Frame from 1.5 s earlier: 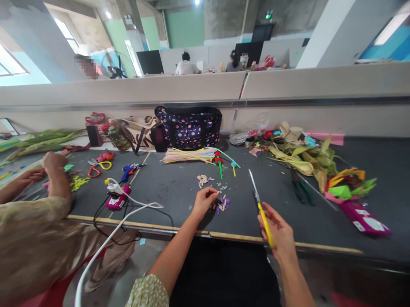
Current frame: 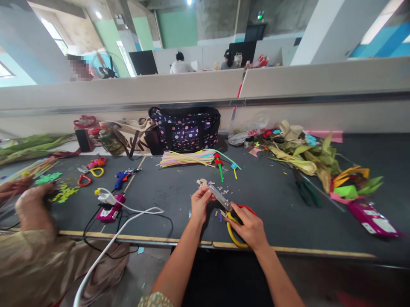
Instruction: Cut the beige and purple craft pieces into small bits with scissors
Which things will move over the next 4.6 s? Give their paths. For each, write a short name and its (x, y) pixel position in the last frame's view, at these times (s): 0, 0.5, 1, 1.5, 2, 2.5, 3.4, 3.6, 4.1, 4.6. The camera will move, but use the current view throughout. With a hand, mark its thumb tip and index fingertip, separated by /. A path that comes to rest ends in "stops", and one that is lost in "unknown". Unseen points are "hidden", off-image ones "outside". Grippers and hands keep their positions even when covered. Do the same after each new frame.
scissors with red and yellow handles: (231, 214) (231, 214) (230, 214) (231, 215) (236, 211) (236, 212) (239, 210) (237, 212) stops
right hand: (230, 218)/(231, 203) (230, 219)/(231, 203) (230, 218)/(230, 203) (230, 219)/(231, 203) (234, 217)/(237, 202) (234, 218)/(238, 203) (237, 216)/(240, 202) (236, 217)/(238, 203) stops

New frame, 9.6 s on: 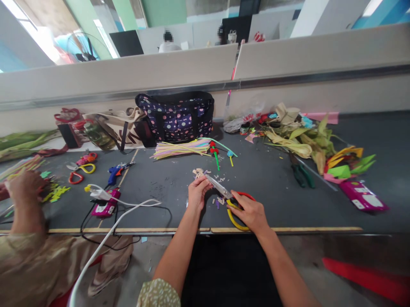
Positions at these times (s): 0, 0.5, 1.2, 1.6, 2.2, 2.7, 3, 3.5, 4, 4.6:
scissors with red and yellow handles: (232, 200) (232, 200) (231, 201) (232, 199) (231, 200) (232, 200) (232, 201) (232, 201) (234, 198) (236, 192)
small beige craft piece: (206, 177) (206, 177) (207, 177) (207, 177) (206, 177) (207, 177) (207, 177) (207, 177) (206, 174) (194, 174)
left hand: (209, 181)/(208, 177) (210, 181)/(208, 177) (210, 181)/(208, 178) (209, 181)/(208, 177) (208, 181)/(207, 177) (209, 181)/(207, 177) (209, 181)/(208, 178) (210, 181)/(208, 178) (209, 181)/(207, 176) (194, 177)/(194, 174)
right hand: (231, 206)/(232, 191) (231, 206)/(233, 192) (230, 206)/(232, 192) (231, 204)/(235, 191) (231, 206)/(232, 193) (231, 206)/(232, 192) (231, 206)/(233, 193) (231, 207)/(232, 193) (232, 202)/(235, 190) (235, 198)/(241, 187)

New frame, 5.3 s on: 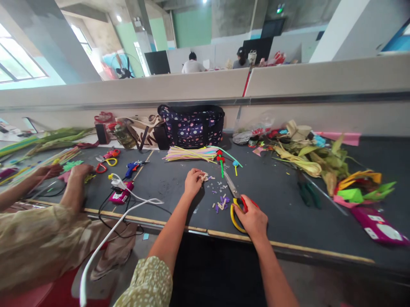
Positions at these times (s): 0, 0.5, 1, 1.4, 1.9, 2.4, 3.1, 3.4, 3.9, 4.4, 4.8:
scissors with red and yellow handles: (236, 198) (237, 198) (237, 199) (237, 199) (233, 204) (234, 202) (255, 211) (253, 208) (233, 201) stops
small purple craft piece: hidden hidden hidden hidden hidden hidden hidden (226, 186) (213, 178) stops
left hand: (201, 178)/(207, 175) (208, 186)/(212, 185) (215, 186)/(217, 187) (217, 183)/(220, 182) (213, 180)/(213, 179) (209, 179)/(209, 180) (221, 190)/(226, 190) (225, 191)/(227, 192) (213, 180)/(212, 178) stops
right hand: (235, 204)/(242, 196) (235, 204)/(242, 196) (235, 204)/(242, 196) (235, 204)/(241, 196) (232, 210)/(235, 198) (233, 208)/(237, 197) (252, 213)/(258, 202) (249, 210)/(257, 200) (230, 205)/(235, 193) (230, 207)/(232, 194) (230, 208)/(232, 195)

